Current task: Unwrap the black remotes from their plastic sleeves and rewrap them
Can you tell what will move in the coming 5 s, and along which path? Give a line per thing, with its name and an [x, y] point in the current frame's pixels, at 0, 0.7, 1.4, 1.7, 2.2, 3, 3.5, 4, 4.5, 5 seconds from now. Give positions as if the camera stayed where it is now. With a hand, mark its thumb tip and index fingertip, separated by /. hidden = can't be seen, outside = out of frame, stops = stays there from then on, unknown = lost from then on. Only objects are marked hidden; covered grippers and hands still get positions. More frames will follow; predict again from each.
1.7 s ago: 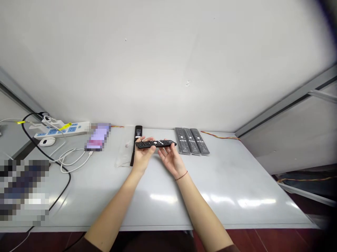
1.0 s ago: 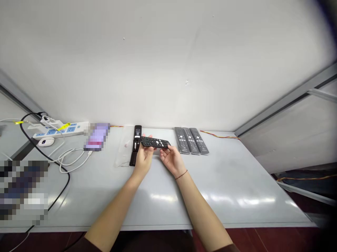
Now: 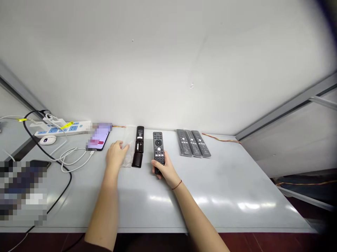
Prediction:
black remote control: [159, 152] [155, 157] [152, 167] [153, 167] [152, 166] [151, 156] [144, 152] [150, 144] [151, 145] [144, 146]
clear plastic sleeve: [123, 141] [122, 141] [134, 145] [136, 145] [139, 137] [152, 148] [148, 154] [156, 151] [157, 156] [151, 155]
left hand: [128, 144]/[125, 143] [124, 138]/[122, 138] [133, 138]/[132, 137] [133, 137]/[129, 137] [129, 135]/[137, 133] [138, 142]/[150, 141] [135, 141]/[147, 140] [145, 143]/[155, 145] [146, 142]/[155, 143] [148, 144]/[146, 141]
right hand: [152, 160]/[156, 155] [152, 170]/[153, 159] [159, 184]/[154, 172] [159, 184]/[153, 172] [155, 182]/[151, 169] [155, 163]/[156, 157] [152, 174]/[151, 159] [155, 166]/[158, 154] [156, 167]/[153, 163] [158, 171]/[151, 169]

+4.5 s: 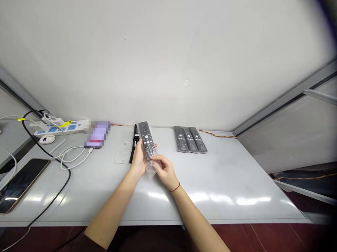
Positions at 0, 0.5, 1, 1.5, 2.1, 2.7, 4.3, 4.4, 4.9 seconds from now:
black remote control: [147, 141] [141, 143] [146, 144] [147, 145] [154, 145] [157, 142] [206, 139] stops
clear plastic sleeve: [148, 148] [142, 147] [146, 147] [147, 147] [154, 145] [157, 142] [206, 139] stops
left hand: [142, 139]/[151, 140] [144, 140]/[142, 138] [153, 148]/[150, 140] [153, 148]/[151, 144] [158, 152]/[157, 145] [156, 155]/[157, 153] [151, 148]/[153, 145] [145, 144]/[147, 141] [129, 138]/[131, 136]
right hand: [152, 163]/[150, 159] [154, 166]/[147, 165] [148, 170]/[141, 169] [148, 172]/[140, 168] [151, 163]/[149, 168] [156, 157]/[154, 154] [209, 143]/[211, 143] [209, 141]/[211, 138] [132, 165]/[133, 149]

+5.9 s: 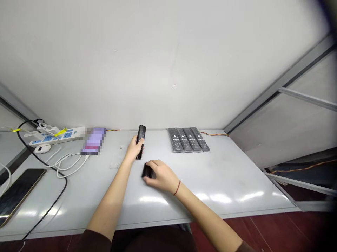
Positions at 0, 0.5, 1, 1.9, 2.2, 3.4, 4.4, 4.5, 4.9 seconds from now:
black remote control: [140, 142] [143, 144] [144, 143] [144, 142] [145, 146] [156, 145] [149, 148] [150, 148] [154, 151]
black battery cover: [147, 171] [141, 151] [143, 146] [144, 146] hidden hidden hidden hidden hidden
left hand: [143, 139]/[142, 137] [141, 140]/[148, 140] [142, 141]/[146, 138] [143, 141]/[143, 136] [143, 142]/[137, 137] [156, 151]/[150, 139] [142, 141]/[140, 136] [144, 142]/[142, 137] [132, 144]/[133, 142]
right hand: [146, 176]/[146, 166] [142, 163]/[140, 151] [145, 163]/[144, 148] [145, 163]/[147, 143] [152, 154]/[150, 149] [169, 142]/[161, 143] [149, 161]/[150, 152] [149, 161]/[150, 153] [150, 157]/[152, 154]

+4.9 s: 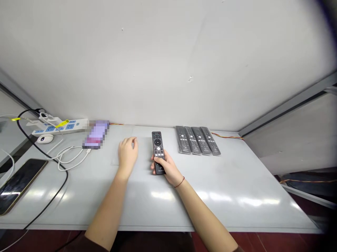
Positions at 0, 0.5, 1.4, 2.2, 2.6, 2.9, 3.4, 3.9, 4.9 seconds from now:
black remote control: [158, 152] [156, 153] [154, 178] [149, 179] [151, 163] [152, 152] [140, 155] [145, 142] [141, 144]
clear plastic sleeve: [124, 143] [127, 145] [131, 145] [134, 144] [142, 145] [146, 146] [136, 148] [145, 148] [141, 152]
left hand: [136, 141]/[136, 139] [125, 143]/[125, 144] [137, 140]/[137, 140] [139, 139]/[140, 136] [138, 139]/[149, 138] [143, 142]/[158, 143] [133, 137]/[139, 135] [142, 140]/[151, 142] [135, 138]/[145, 137]
right hand: [154, 157]/[156, 154] [152, 160]/[155, 155] [148, 186]/[153, 179] [146, 187]/[148, 179] [153, 161]/[155, 158] [153, 152]/[155, 150] [147, 177]/[144, 153] [150, 162]/[149, 149] [147, 163]/[146, 162]

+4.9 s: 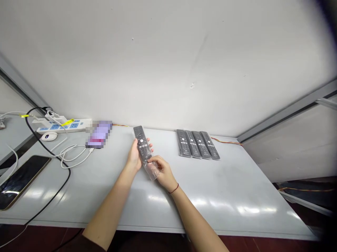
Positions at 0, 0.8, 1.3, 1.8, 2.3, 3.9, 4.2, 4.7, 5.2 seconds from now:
black remote control: [143, 146] [144, 145] [146, 144] [143, 142] [137, 141] [148, 150] [157, 147] [163, 145] [197, 145]
clear plastic sleeve: [145, 152] [147, 152] [148, 150] [147, 149] [142, 147] [149, 150] [158, 147] [164, 145] [197, 145]
left hand: [138, 139]/[148, 138] [145, 139]/[143, 137] [146, 139]/[143, 136] [143, 139]/[141, 135] [138, 138]/[136, 134] [152, 145]/[150, 139] [159, 151]/[159, 146] [162, 154]/[163, 149] [166, 160]/[169, 157]
right hand: [149, 164]/[148, 163] [150, 163]/[155, 154] [150, 162]/[158, 151] [153, 160]/[156, 150] [163, 154]/[157, 151] [146, 172]/[146, 170] [154, 159]/[151, 156] [165, 151]/[161, 150] unknown

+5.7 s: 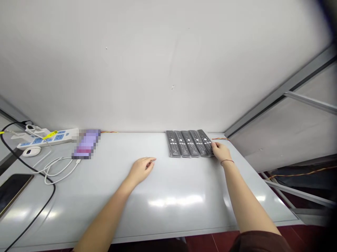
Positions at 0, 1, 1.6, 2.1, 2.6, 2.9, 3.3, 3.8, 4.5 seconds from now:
left hand: [153, 163]/[157, 161] [138, 155]/[138, 161] [138, 157]/[138, 162] unknown
right hand: [212, 143]/[209, 147] [143, 156]/[144, 160] [144, 158]/[145, 161] [144, 157]/[145, 160] [146, 151]/[146, 156] [135, 153]/[137, 159] [130, 159]/[133, 166] [133, 163]/[136, 169] [148, 156]/[149, 161]

